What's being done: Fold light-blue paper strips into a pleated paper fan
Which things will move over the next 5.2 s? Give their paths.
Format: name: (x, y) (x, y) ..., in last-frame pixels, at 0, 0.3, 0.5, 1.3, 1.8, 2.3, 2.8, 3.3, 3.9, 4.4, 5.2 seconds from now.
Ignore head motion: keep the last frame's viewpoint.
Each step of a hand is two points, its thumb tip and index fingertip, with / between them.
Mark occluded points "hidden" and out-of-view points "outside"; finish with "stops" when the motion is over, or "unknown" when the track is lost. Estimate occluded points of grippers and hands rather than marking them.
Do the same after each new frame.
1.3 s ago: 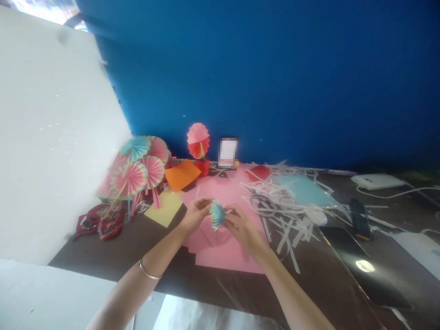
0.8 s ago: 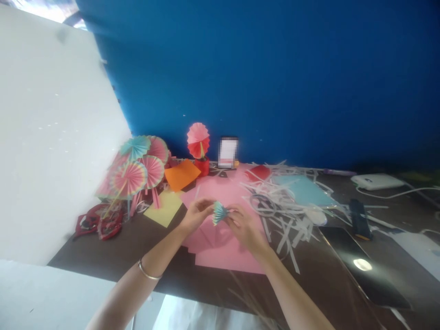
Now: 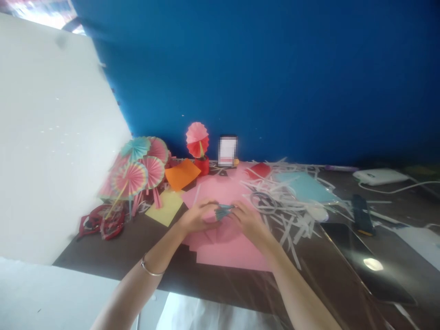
light-blue pleated paper fan with yellow and red edge: (223, 212) (224, 211) (225, 210) (228, 210) (227, 211) (229, 208) (226, 210) (222, 211) (223, 211) (224, 205) (225, 203)
left hand: (219, 222)/(220, 207) (216, 217)/(219, 215) (218, 216)/(222, 214) (217, 212)/(223, 211) (216, 215)/(225, 213) (218, 211)/(223, 210) (221, 211)/(221, 206) (225, 216)/(224, 208) (222, 215)/(221, 209) (221, 212)/(218, 196) (213, 198)/(212, 194)
right hand: (231, 214)/(226, 214) (230, 213)/(226, 215) (230, 212)/(227, 214) (231, 210)/(231, 207) (232, 213)/(232, 213) (232, 209)/(234, 206) (231, 207)/(233, 209) (229, 209)/(232, 211) (232, 210)/(232, 209) (236, 203)/(234, 206) (251, 195)/(234, 196)

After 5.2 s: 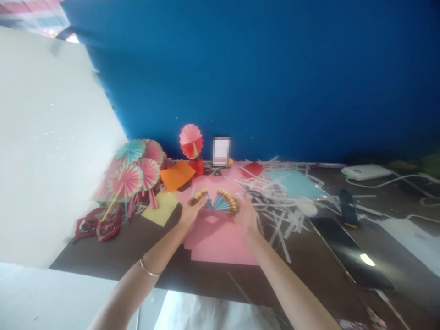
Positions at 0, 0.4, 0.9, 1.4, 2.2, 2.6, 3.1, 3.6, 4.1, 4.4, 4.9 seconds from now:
light-blue pleated paper fan with yellow and red edge: (219, 202) (217, 218) (220, 213) (213, 203) (207, 205) stops
left hand: (206, 197)/(206, 194) (211, 202)/(210, 198) (212, 204)/(211, 197) (208, 199)/(206, 195) (179, 186)/(183, 188) (181, 181)/(185, 178) (186, 177)/(187, 177) (190, 177)/(190, 179) (190, 179)/(192, 179) (196, 183)/(198, 182) (198, 185)/(201, 184)
right hand: (243, 193)/(227, 195) (221, 204)/(221, 196) (226, 199)/(225, 200) (224, 200)/(224, 199) (227, 202)/(226, 203) (226, 205)/(223, 206) (225, 205)/(223, 207) (226, 204)/(224, 207) (226, 205)/(223, 206) (222, 190)/(220, 189) unknown

